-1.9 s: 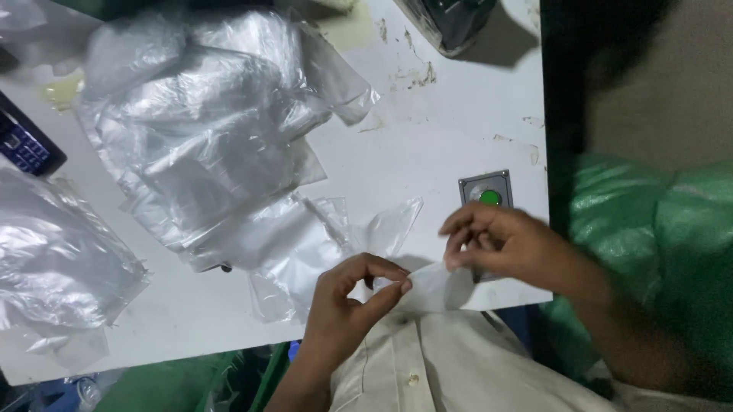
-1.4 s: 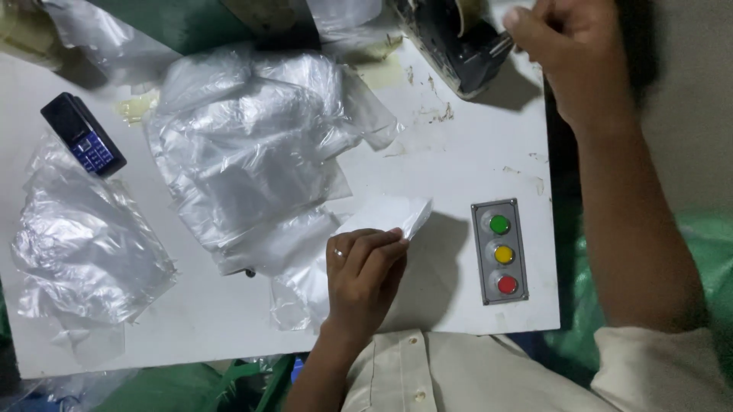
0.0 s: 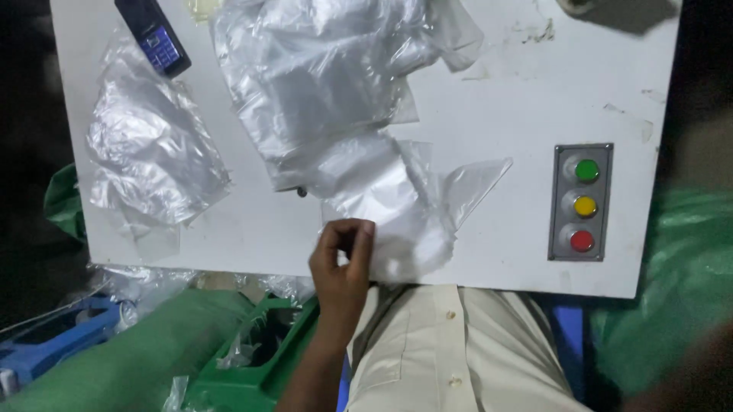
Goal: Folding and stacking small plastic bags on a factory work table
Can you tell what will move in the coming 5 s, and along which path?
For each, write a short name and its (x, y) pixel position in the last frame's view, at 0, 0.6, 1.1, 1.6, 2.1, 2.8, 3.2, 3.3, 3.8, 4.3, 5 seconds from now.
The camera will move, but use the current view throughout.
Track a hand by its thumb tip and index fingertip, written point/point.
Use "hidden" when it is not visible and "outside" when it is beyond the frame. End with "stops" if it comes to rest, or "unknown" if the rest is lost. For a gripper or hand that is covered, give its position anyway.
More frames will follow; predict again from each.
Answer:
bundle of small white plastic bags: (384, 206) (385, 210) (466, 322) (461, 268) (461, 211) (490, 189) (505, 181) (510, 173) (447, 194) (453, 177) (479, 144)
clear plastic wrapper bag: hidden hidden hidden hidden hidden hidden (173, 184) (194, 177) (383, 183) (420, 160) (471, 149)
left hand: (367, 225)/(366, 227) (347, 197)/(338, 208) (417, 310)/(427, 303) (433, 267)/(394, 299) (444, 227)/(448, 214) (141, 203)/(149, 212) (156, 184)/(182, 201) (165, 178)/(179, 192) (376, 162)/(392, 183) (456, 180)/(453, 177) (475, 183)/(476, 143)
right hand: (693, 229)/(689, 229) (453, 210)/(447, 190) (502, 268)/(499, 272) (497, 283)/(517, 215) (459, 236)/(464, 203) (476, 200)/(488, 171) (484, 190)/(504, 157) (488, 185)/(510, 152) (443, 195)/(453, 192) (459, 188)/(461, 159) (493, 166)/(499, 159)

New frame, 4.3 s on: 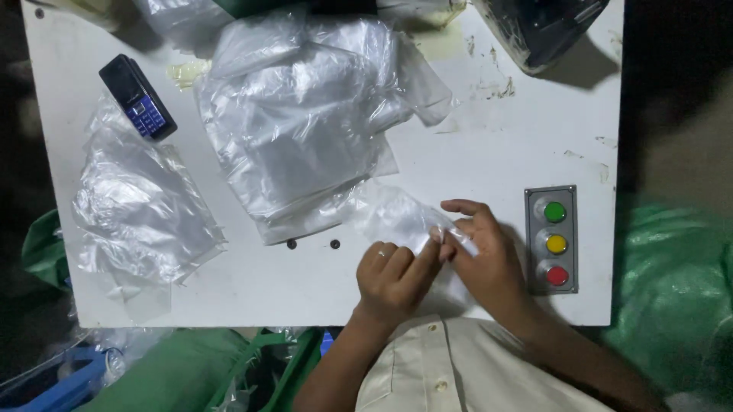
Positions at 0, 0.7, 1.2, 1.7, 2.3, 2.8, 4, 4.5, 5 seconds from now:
bundle of small white plastic bags: (429, 235) (452, 198) (435, 205) (442, 271) (411, 246) (394, 239) (457, 216) stops
small folded plastic bag packet: hidden hidden hidden hidden hidden hidden (365, 195) (393, 238) (417, 273)
clear plastic wrapper bag: (399, 217) (444, 203) (435, 206) (441, 277) (412, 241) (401, 230) hidden hidden hidden
left hand: (432, 238)/(429, 235) (451, 236)/(448, 200) (423, 217)/(419, 197) (430, 270)/(419, 264) (397, 266)/(389, 269) (407, 259)/(403, 264) (390, 216)/(383, 214) (384, 235)/(378, 210) (405, 272)/(394, 255)
right hand: (437, 240)/(436, 212) (466, 217)/(471, 209) (428, 283)/(434, 252) (448, 266)/(449, 253) (575, 67)/(602, 61) (596, 42)/(604, 61) (420, 210)/(436, 181) (401, 227)/(397, 204) (417, 277)/(414, 238)

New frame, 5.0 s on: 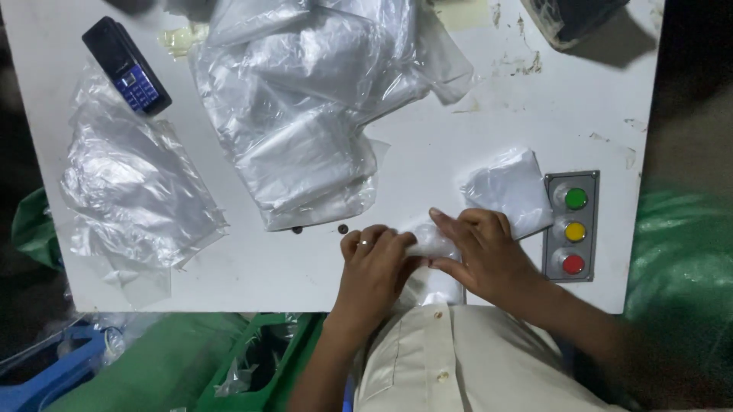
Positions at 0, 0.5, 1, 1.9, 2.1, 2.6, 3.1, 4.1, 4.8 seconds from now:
small folded plastic bag packet: (429, 257) (430, 265) (435, 270) (425, 212) (424, 197) (504, 200) stops
bundle of small white plastic bags: hidden hidden hidden hidden hidden hidden outside (554, 142) (464, 224)
bundle of small white plastic bags: hidden hidden hidden hidden hidden hidden outside (391, 183) (394, 206)
left hand: (421, 258)/(410, 239) (414, 256)/(406, 250) (417, 254)/(406, 253) (453, 247)/(451, 249) (463, 228)/(462, 231) (335, 125)/(346, 121) outside (454, 219)/(410, 187) (432, 280)/(433, 263)
right hand: (433, 262)/(431, 222) (433, 255)/(433, 237) (433, 242)/(433, 231) (585, 103)/(590, 125) (469, 205)/(473, 230) (501, 136)/(522, 102) outside (563, 186)/(596, 159) (483, 268)/(474, 221)

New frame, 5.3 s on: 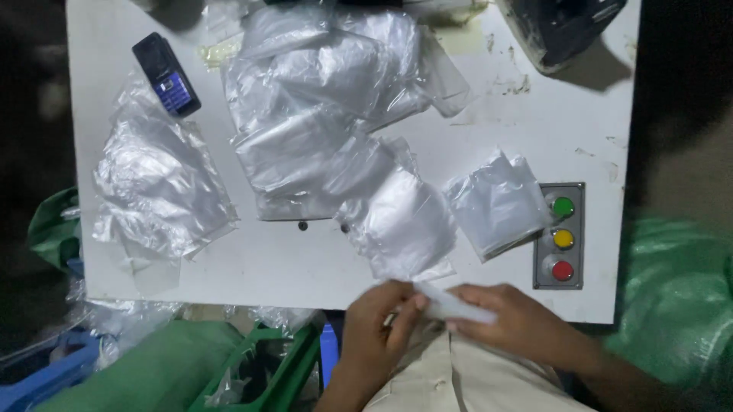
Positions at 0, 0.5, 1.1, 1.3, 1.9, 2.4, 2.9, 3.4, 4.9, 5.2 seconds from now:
bundle of small white plastic bags: (449, 304) (457, 250) (489, 194) (435, 247) (426, 263) (426, 279) (481, 241) (477, 254) (479, 265) (489, 226)
clear plastic wrapper bag: hidden hidden (217, 197) (350, 250) (416, 236) (389, 231) (480, 235) (477, 252) (479, 265) (489, 226)
left hand: (414, 301)/(406, 298) (350, 248)/(352, 248) (198, 208)/(200, 207) (336, 240)/(329, 239) (403, 224)/(405, 238) (420, 247)/(410, 242) (476, 270)/(488, 232) (464, 240)/(463, 234) (467, 252)/(457, 248) (473, 249)/(466, 252)
right hand: (452, 324)/(440, 285) (446, 257)/(447, 225) (471, 194)/(477, 172) (424, 253)/(419, 217) (419, 264)/(413, 243) (437, 279)/(427, 269) (500, 253)/(499, 233) (476, 303)/(481, 282) (483, 247)/(482, 232) (602, 70)/(616, 62)

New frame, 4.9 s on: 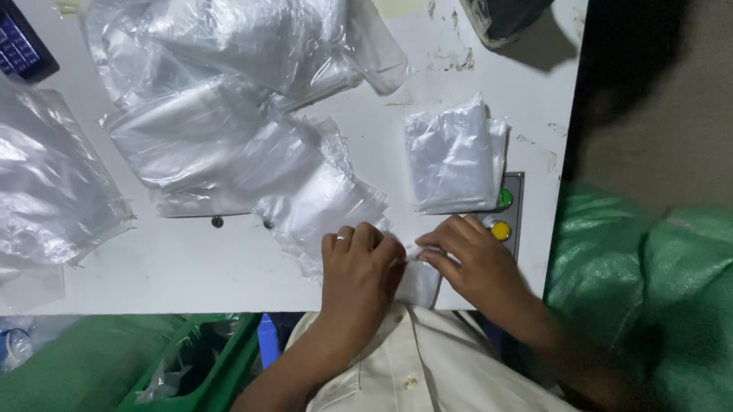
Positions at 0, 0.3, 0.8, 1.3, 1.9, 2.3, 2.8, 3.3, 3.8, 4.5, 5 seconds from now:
bundle of small white plastic bags: (497, 154) (497, 154) (497, 154) (497, 154) (454, 167) (662, 209) hidden hidden hidden hidden hidden
small folded plastic bag packet: (449, 157) (449, 157) (449, 157) (449, 157) (449, 167) (660, 210) hidden hidden hidden hidden hidden
bundle of small white plastic bags: (417, 275) (420, 251) (415, 242) (438, 231) (443, 167) (657, 209) hidden hidden hidden hidden hidden
bundle of small white plastic bags: (323, 200) (323, 200) (323, 200) (323, 200) (323, 200) (330, 197) (361, 263) (384, 308) (367, 276) (390, 251) (383, 233)
clear plastic wrapper bag: (417, 275) (420, 251) (415, 242) (438, 231) hidden hidden hidden hidden hidden hidden hidden
clear plastic wrapper bag: hidden hidden hidden hidden hidden hidden hidden hidden hidden (70, 220) (317, 240)
left hand: (405, 262)/(395, 258) (403, 276)/(394, 284) (425, 273)/(420, 276) (454, 258)/(443, 266) (287, 226)/(236, 229) (304, 203)/(274, 232) (335, 282)/(311, 267) (352, 313)/(323, 356) (312, 292)/(313, 284) (134, 235)/(130, 226) (312, 235)/(319, 247)
right hand: (421, 256)/(421, 239) (542, 67)/(558, 60) (553, 20)/(572, 47) (462, 243)/(464, 256) (437, 175)/(496, 120) (599, 230)/(628, 218) (488, 321)/(531, 259) (390, 358)/(379, 298) (360, 294)/(363, 258) (367, 265)/(374, 243) (367, 247)/(374, 232)

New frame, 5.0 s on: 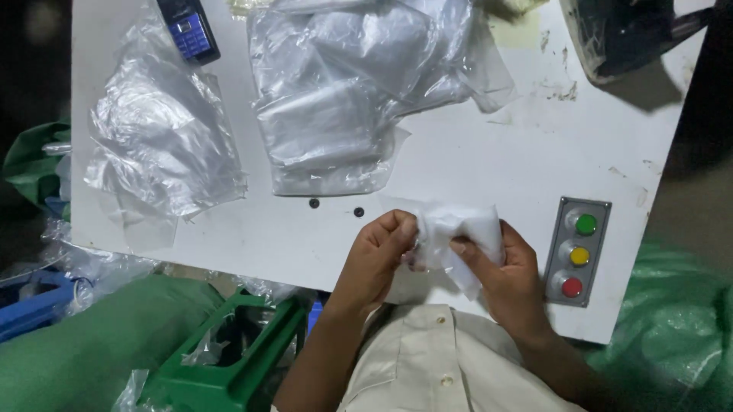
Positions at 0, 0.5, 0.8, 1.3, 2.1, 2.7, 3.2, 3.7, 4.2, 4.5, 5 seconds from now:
bundle of small white plastic bags: (464, 238) (439, 238) (456, 232) (492, 209) (461, 225) (475, 275) (453, 230) (453, 215) (510, 236) hidden hidden
clear plastic wrapper bag: (418, 229) (410, 216) (424, 206) (485, 209) (458, 222) (472, 276) (443, 227) (448, 215) (505, 236) hidden hidden
small folded plastic bag packet: hidden hidden hidden (327, 120) (327, 120) (327, 120) (327, 120) (327, 120) (327, 120) (320, 117) (462, 195)
left hand: (417, 223)/(417, 235) (447, 232)/(437, 239) (449, 223)/(442, 221) (476, 240)/(473, 232) (456, 228)/(449, 216) (454, 257)/(446, 246) (428, 260)/(429, 264) (456, 252)/(459, 253) (480, 238)/(472, 228) (346, 148)/(335, 146) (464, 231)/(460, 199)
right hand: (457, 245)/(464, 232) (450, 280)/(432, 252) (462, 253)/(454, 221) (519, 224)/(520, 214) (458, 278)/(471, 242) (479, 259)/(481, 245) (691, 57)/(725, 56) (637, 102)/(652, 125) (495, 239)/(506, 226) (577, 253)/(583, 229) (508, 228)/(530, 200)

